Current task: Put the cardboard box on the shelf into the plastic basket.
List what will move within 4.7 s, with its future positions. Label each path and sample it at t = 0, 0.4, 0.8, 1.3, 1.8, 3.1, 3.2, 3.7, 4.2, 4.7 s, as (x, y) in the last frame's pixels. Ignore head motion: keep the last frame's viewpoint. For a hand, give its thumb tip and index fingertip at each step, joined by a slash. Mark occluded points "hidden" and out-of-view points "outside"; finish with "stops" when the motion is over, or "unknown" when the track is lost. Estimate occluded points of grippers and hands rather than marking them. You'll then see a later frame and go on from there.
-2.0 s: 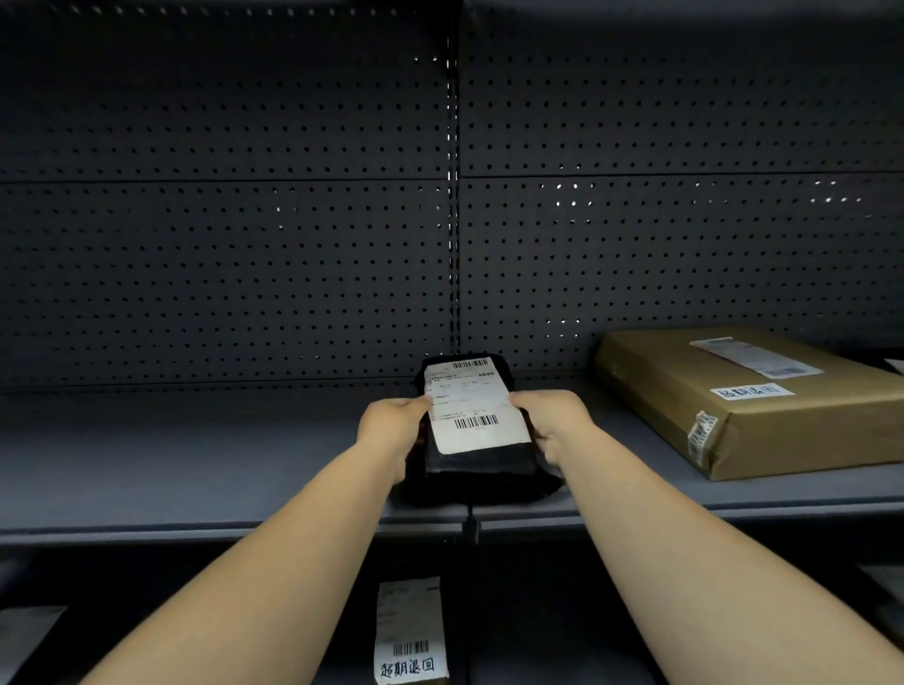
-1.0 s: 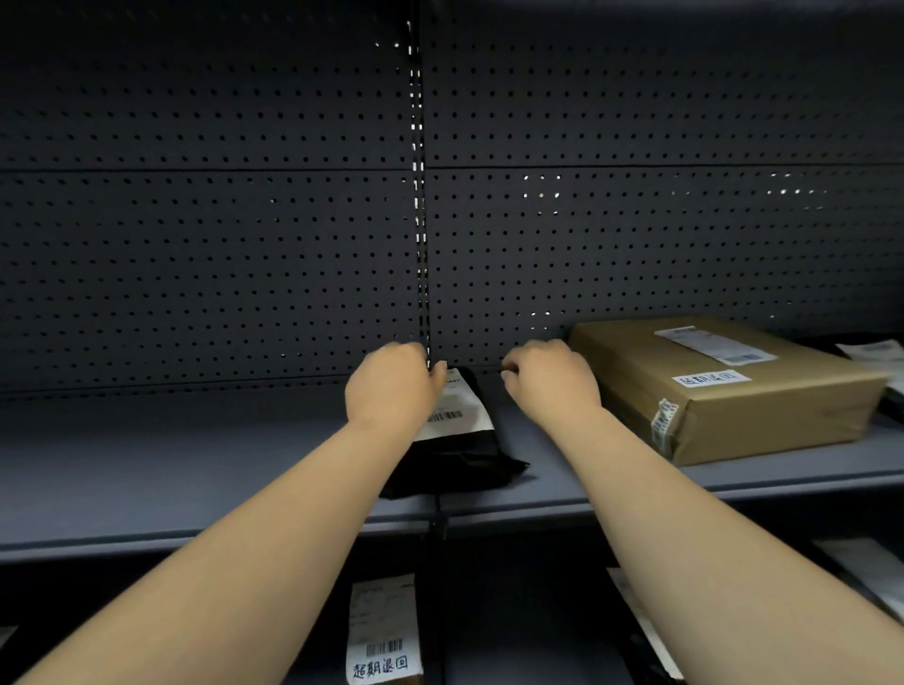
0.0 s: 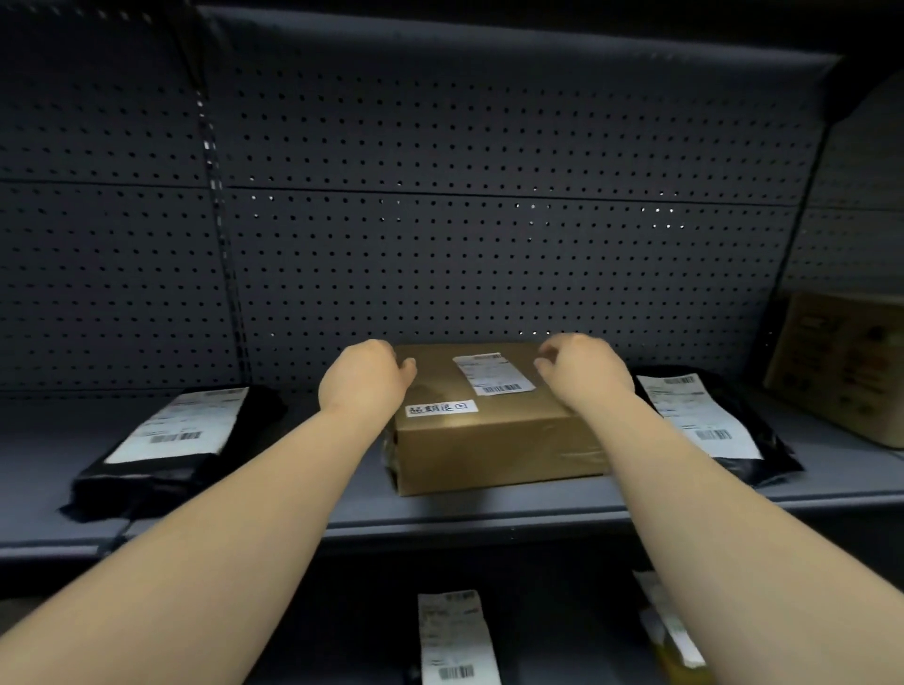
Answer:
flat cardboard box with white labels: (490, 410) (490, 410) (495, 409) (491, 402) (461, 339) outside outside outside outside outside
left hand: (408, 353)/(389, 369) (404, 371)/(393, 396) (397, 377)/(390, 396) (392, 380)/(389, 398) (345, 364)/(339, 346) (699, 417)/(691, 387) (797, 431)/(782, 397) outside outside outside
right hand: (540, 352)/(543, 341) (584, 373)/(588, 375) (574, 380)/(584, 393) (569, 376)/(577, 391) (567, 368)/(569, 355) outside outside unknown

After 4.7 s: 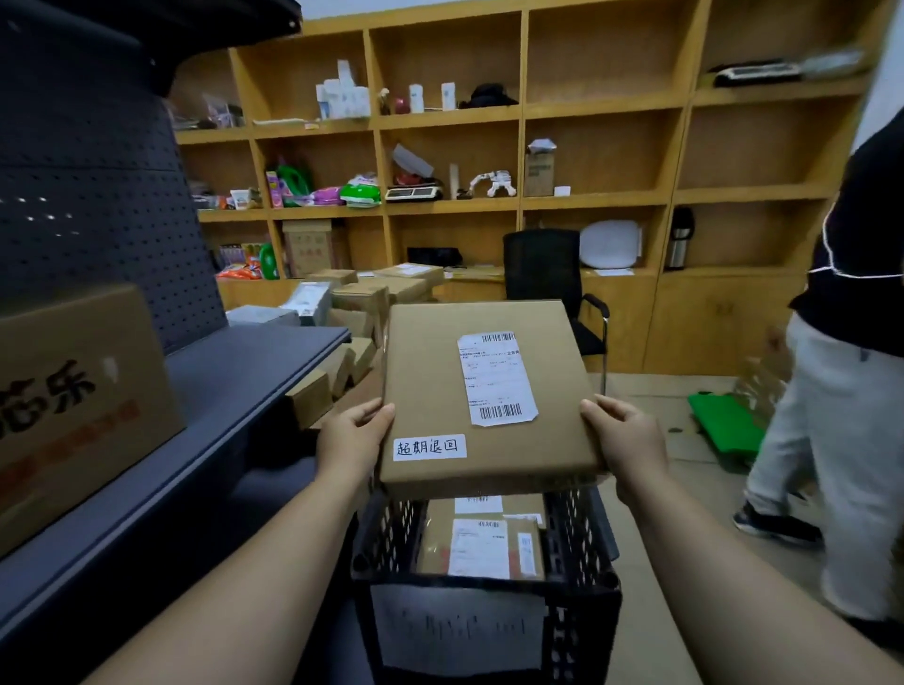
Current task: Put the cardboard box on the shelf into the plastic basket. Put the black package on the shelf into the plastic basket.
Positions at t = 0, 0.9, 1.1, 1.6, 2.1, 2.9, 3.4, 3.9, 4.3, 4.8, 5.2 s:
flat cardboard box with white labels: (486, 393) (484, 427) (484, 436) (482, 442) (482, 451) (484, 463) stops
left hand: (390, 406)/(380, 397) (419, 432)/(416, 434) (421, 442)/(419, 444) (425, 450)/(422, 450) (423, 458)/(422, 459) (426, 466)/(426, 468) (425, 469)/(426, 470) (432, 426)/(434, 435) (416, 405)/(413, 406) (309, 434)/(293, 440) (224, 512)/(196, 533)
right hand: (581, 398)/(586, 394) (552, 433)/(543, 444) (549, 439)/(540, 446) (542, 443)/(534, 450) (542, 454)/(536, 457) (542, 467)/(535, 469) (542, 468)/(542, 470) (524, 420)/(529, 412) (472, 404)/(475, 398) (370, 432)/(372, 426) (302, 475)/(298, 466)

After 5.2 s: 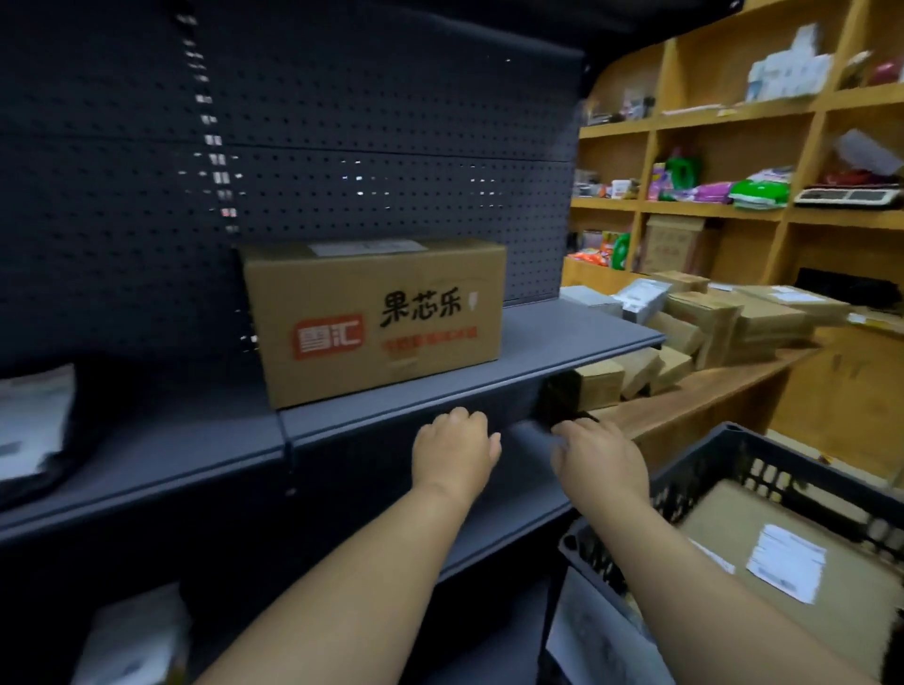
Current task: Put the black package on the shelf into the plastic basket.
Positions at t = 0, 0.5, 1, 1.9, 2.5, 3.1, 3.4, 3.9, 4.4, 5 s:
wide black plastic package with white label: (35, 431) (35, 431) (35, 431) (26, 435) (30, 429) outside outside outside (9, 448) outside
left hand: (495, 425)/(476, 428) (227, 522)/(198, 531) outside outside outside outside outside outside outside outside
right hand: (557, 435)/(557, 427) (353, 495)/(354, 464) (78, 494)/(94, 472) (84, 394)/(129, 384) (81, 380)/(94, 398) (42, 354)/(9, 352) (41, 350)/(33, 340) (69, 378)/(50, 388) (81, 404)/(103, 417) (73, 376)/(100, 370)

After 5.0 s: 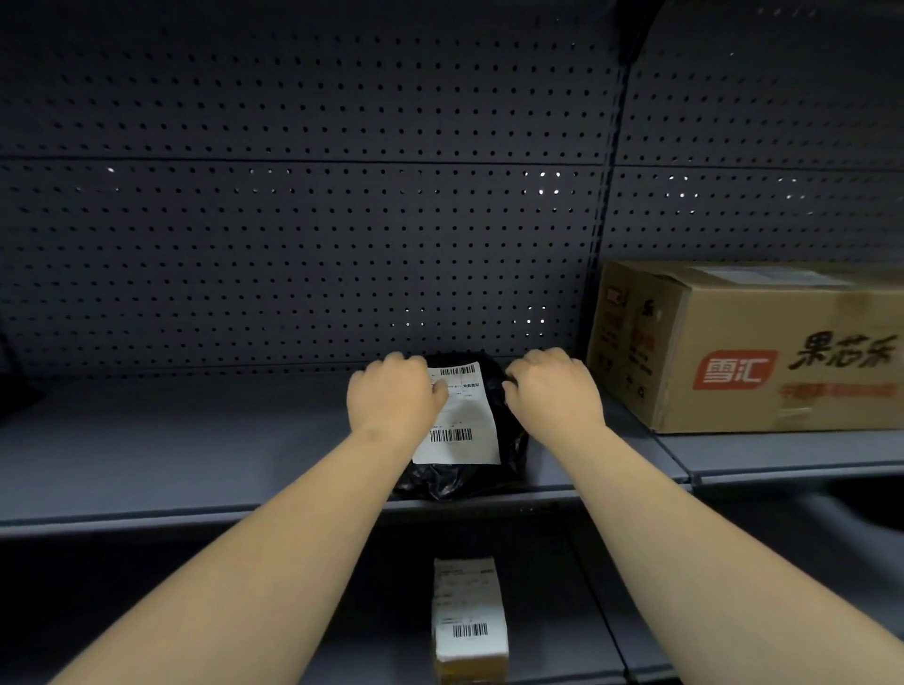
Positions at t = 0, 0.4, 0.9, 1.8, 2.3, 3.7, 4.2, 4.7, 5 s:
large cardboard box with red and black print: (763, 347) (763, 347) (763, 347) (763, 347) (754, 355) (825, 277) (815, 284) (796, 339) (778, 351)
left hand: (438, 371)/(413, 375) (514, 357)/(481, 360) (651, 298)/(609, 298) (686, 258)/(656, 273) (667, 263)/(631, 272) (732, 262)/(671, 244) (721, 258)/(662, 244) (690, 266)/(673, 280) (684, 273)/(637, 275)
right hand: (509, 374)/(512, 371) (581, 372)/(587, 364) (775, 317)/(785, 307) outside outside outside outside outside (883, 269)/outside

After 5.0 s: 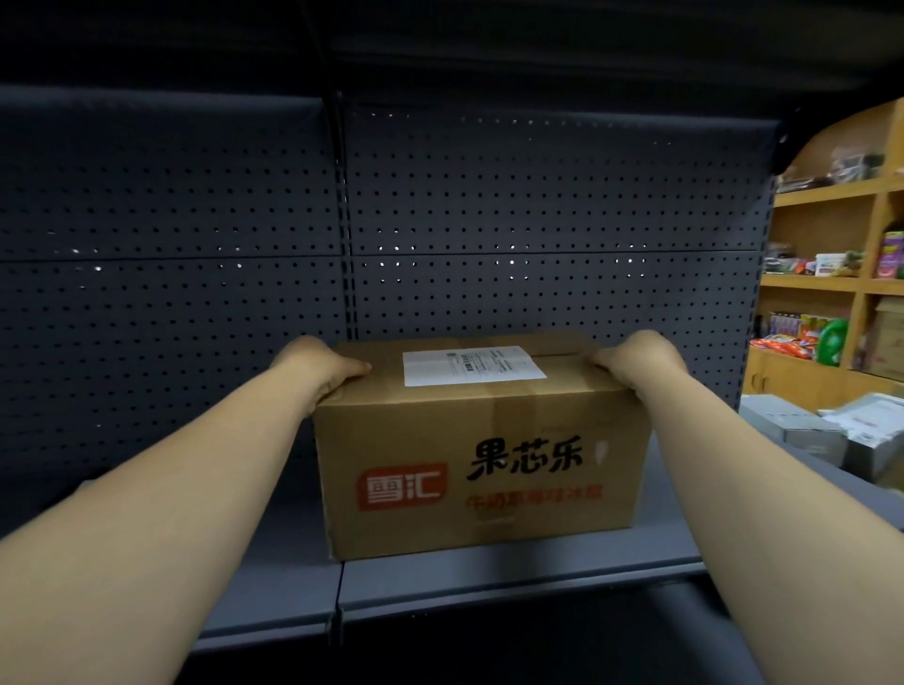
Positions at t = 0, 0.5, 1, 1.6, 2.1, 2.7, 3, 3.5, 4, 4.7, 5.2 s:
left hand: (377, 367)/(338, 369) (369, 356)/(339, 369) (334, 349)/(300, 342) outside unknown
right hand: (591, 353)/(620, 373) (594, 349)/(614, 369) (510, 358)/(526, 335) (194, 495)/(235, 448) outside unknown

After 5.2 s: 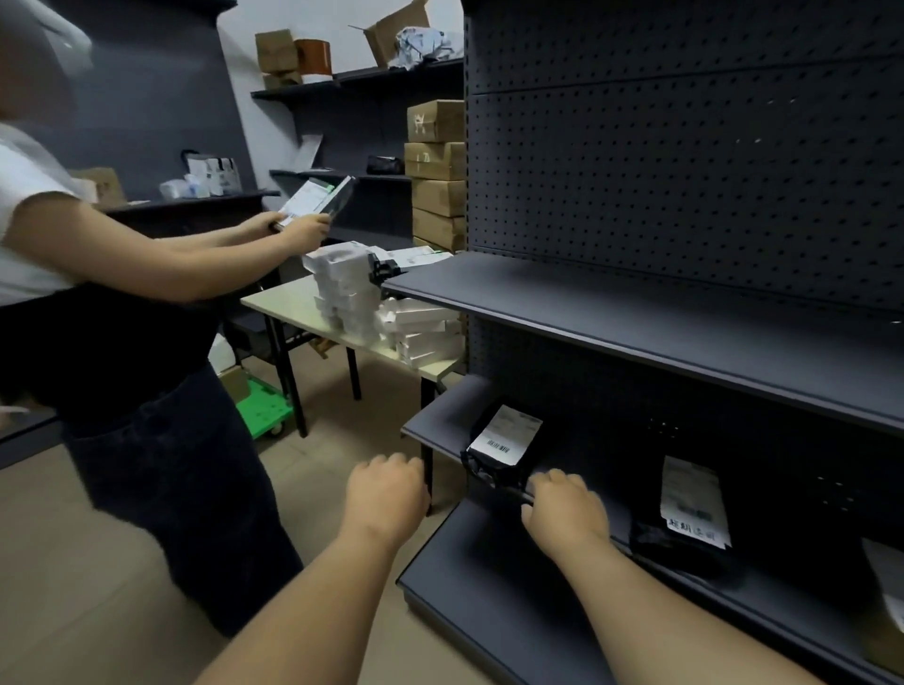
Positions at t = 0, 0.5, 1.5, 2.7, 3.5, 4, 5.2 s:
small black plastic package with white label: (504, 442) (504, 442) (503, 443) (506, 421) (502, 430) (503, 437) (500, 422)
left hand: (422, 474)/(415, 472) (447, 427)/(442, 426) (479, 429)/(474, 433) (478, 419)/(477, 414) (480, 425)/(481, 425) (483, 432)/(482, 434) (542, 451)/(535, 446)
right hand: (523, 497)/(531, 480) (520, 459)/(528, 444) (520, 453)/(538, 459) (522, 443)/(538, 447) (523, 446)/(526, 449) (524, 453)/(528, 459) (579, 474)/(591, 465)

